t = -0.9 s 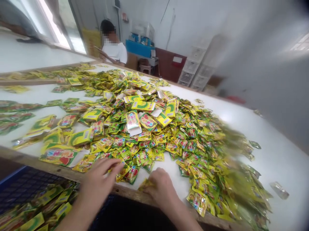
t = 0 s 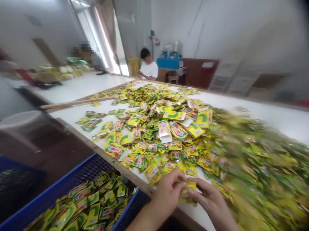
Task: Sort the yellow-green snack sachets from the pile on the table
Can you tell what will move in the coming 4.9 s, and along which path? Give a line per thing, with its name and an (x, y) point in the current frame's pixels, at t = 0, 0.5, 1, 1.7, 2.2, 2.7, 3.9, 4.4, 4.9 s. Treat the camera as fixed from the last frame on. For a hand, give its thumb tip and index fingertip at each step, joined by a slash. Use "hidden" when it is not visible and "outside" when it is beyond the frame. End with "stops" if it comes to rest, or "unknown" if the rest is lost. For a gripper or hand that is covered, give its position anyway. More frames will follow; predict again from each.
small yellow snack box: (114, 151) (118, 155) (175, 171) (207, 199) (204, 196) (206, 208) (206, 199) hidden hidden
bunch of yellow-green sachets: (188, 191) (199, 196) (223, 181) (208, 189) hidden hidden hidden hidden hidden
left hand: (183, 184)/(185, 183) (120, 154)/(131, 148) (171, 167)/(170, 162) (206, 200)/(206, 194) (202, 197)/(200, 184) (202, 203)/(207, 190) (202, 203)/(207, 197) unknown
right hand: (186, 190)/(184, 179) (196, 198)/(197, 189) (216, 184)/(215, 177) (214, 194)/(213, 194) (211, 198)/(208, 191) (211, 210)/(207, 202) (215, 207)/(210, 198) (230, 181)/(230, 176) (224, 175)/(225, 176)

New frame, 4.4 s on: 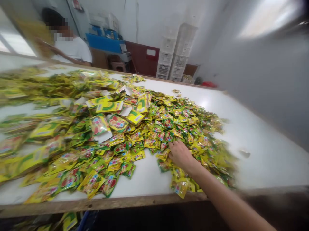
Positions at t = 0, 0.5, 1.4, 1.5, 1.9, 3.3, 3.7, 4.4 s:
small yellow snack box: (101, 127) (101, 127) (101, 127) (101, 127) (99, 129) (144, 172) (144, 175) (146, 178)
bunch of yellow-green sachets: hidden (160, 153) (129, 176) (130, 176) hidden (152, 164) (149, 161) hidden
right hand: (168, 152)/(168, 149) (160, 151)/(162, 151) (133, 179)/(134, 169) (132, 181)/(133, 172) unknown

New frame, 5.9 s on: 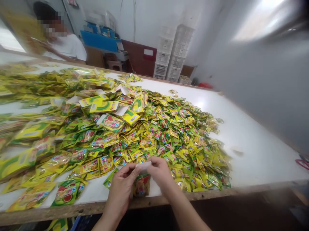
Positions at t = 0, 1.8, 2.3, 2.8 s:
bunch of yellow-green sachets: hidden hidden (180, 159) (178, 173)
right hand: (150, 170)/(148, 168) (166, 162)/(168, 150) (184, 152)/(182, 151) (179, 169)/(181, 169)

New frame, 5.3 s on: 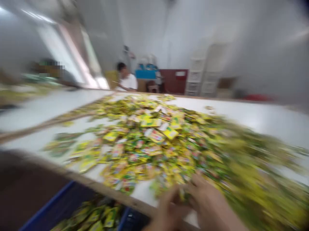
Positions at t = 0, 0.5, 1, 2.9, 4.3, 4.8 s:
small yellow snack box: (180, 200) (181, 196) (182, 193) hidden hidden hidden
bunch of yellow-green sachets: hidden hidden hidden (197, 190) (184, 191) (185, 184)

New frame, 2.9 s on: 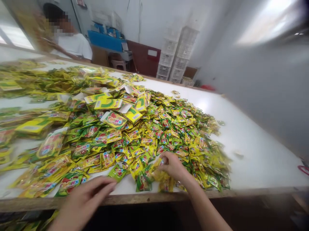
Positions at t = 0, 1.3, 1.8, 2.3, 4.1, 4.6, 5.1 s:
small yellow snack box: (52, 144) (52, 144) (45, 143) (142, 166) (130, 182) hidden hidden
bunch of yellow-green sachets: (156, 168) (143, 175) (144, 168) (145, 161) hidden hidden hidden
bunch of yellow-green sachets: hidden hidden hidden hidden hidden (165, 160) (145, 176)
right hand: (160, 168)/(161, 159) (143, 177)/(147, 179) unknown

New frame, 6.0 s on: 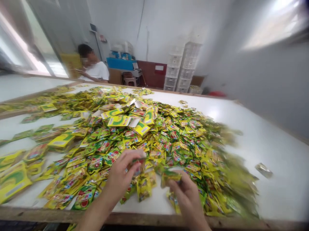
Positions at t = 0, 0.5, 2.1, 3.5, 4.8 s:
small yellow snack box: (138, 164) (155, 196) (155, 195) hidden hidden
bunch of yellow-green sachets: (171, 177) (157, 184) hidden hidden hidden
bunch of yellow-green sachets: hidden hidden hidden (157, 179) (153, 204)
left hand: (139, 162)/(142, 158) (158, 191)/(152, 173) (153, 185)/(155, 180) unknown
right hand: (168, 182)/(165, 180) (167, 188)/(163, 191) (157, 184)/(157, 182) (153, 181)/(157, 178) (162, 204)/(156, 202)

